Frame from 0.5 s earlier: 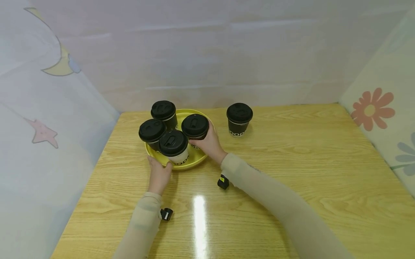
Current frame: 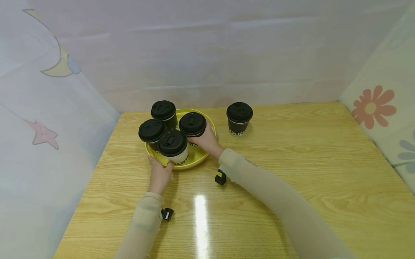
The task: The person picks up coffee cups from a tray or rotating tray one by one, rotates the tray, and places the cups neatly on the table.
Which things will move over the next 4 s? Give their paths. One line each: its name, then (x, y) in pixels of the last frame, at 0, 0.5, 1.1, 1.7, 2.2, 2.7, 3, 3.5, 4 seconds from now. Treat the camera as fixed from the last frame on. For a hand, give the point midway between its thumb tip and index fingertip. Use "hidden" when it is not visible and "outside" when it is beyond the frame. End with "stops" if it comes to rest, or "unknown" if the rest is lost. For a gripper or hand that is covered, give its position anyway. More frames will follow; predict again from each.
black coffee cup with black lid: (193, 129) (196, 125) (206, 122) (217, 122) (224, 123) (230, 124) (234, 124) (245, 126) (251, 125)
right hand: (197, 126) (200, 123) (210, 120) (222, 120) (229, 121) (234, 122) (237, 122) (247, 122) (253, 123)

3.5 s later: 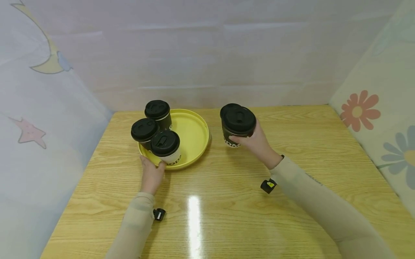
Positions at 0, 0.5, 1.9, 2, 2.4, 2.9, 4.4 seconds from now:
black coffee cup with black lid: (238, 127) (245, 126) (261, 126) (262, 127) (264, 127) (266, 127) (263, 121)
right hand: (240, 123) (246, 124) (261, 126) (262, 125) (265, 125) (267, 125) (266, 120)

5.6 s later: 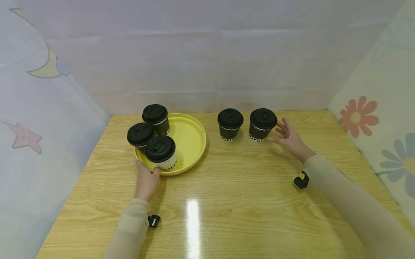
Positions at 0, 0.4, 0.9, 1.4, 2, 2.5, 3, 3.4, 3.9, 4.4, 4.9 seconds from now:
right hand: (283, 126) (287, 136) (274, 144) (266, 145) (259, 146) (254, 148) (253, 148) (252, 148) (250, 149) (245, 149) (240, 148)

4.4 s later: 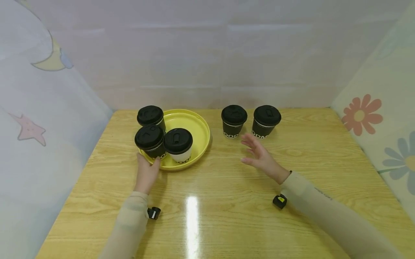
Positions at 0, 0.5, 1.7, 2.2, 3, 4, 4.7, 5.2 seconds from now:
right hand: (248, 146) (243, 145) (225, 143) (218, 141) (205, 142) (195, 141) (186, 143) (186, 143)

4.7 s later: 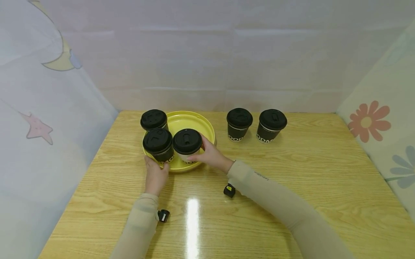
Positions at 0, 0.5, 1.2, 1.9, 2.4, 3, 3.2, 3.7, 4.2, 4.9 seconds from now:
white coffee cup with black lid: (188, 146) (187, 146) (198, 139) (224, 134) (237, 135) (252, 136) (257, 137) (271, 139) (286, 141) (299, 143)
right hand: (192, 145) (191, 145) (203, 138) (228, 130) (241, 132) (257, 134) (263, 135) (275, 137) (290, 140) (304, 142)

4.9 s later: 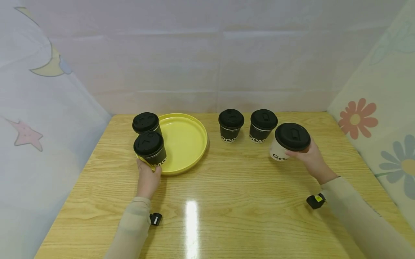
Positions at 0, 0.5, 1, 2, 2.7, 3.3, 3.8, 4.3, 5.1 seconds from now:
white coffee cup with black lid: (289, 142) (297, 140) (298, 138) (297, 133) (295, 129) stops
right hand: (294, 141) (302, 138) (302, 136) (302, 130) (298, 127) (301, 125) (316, 125) (322, 139) (323, 141)

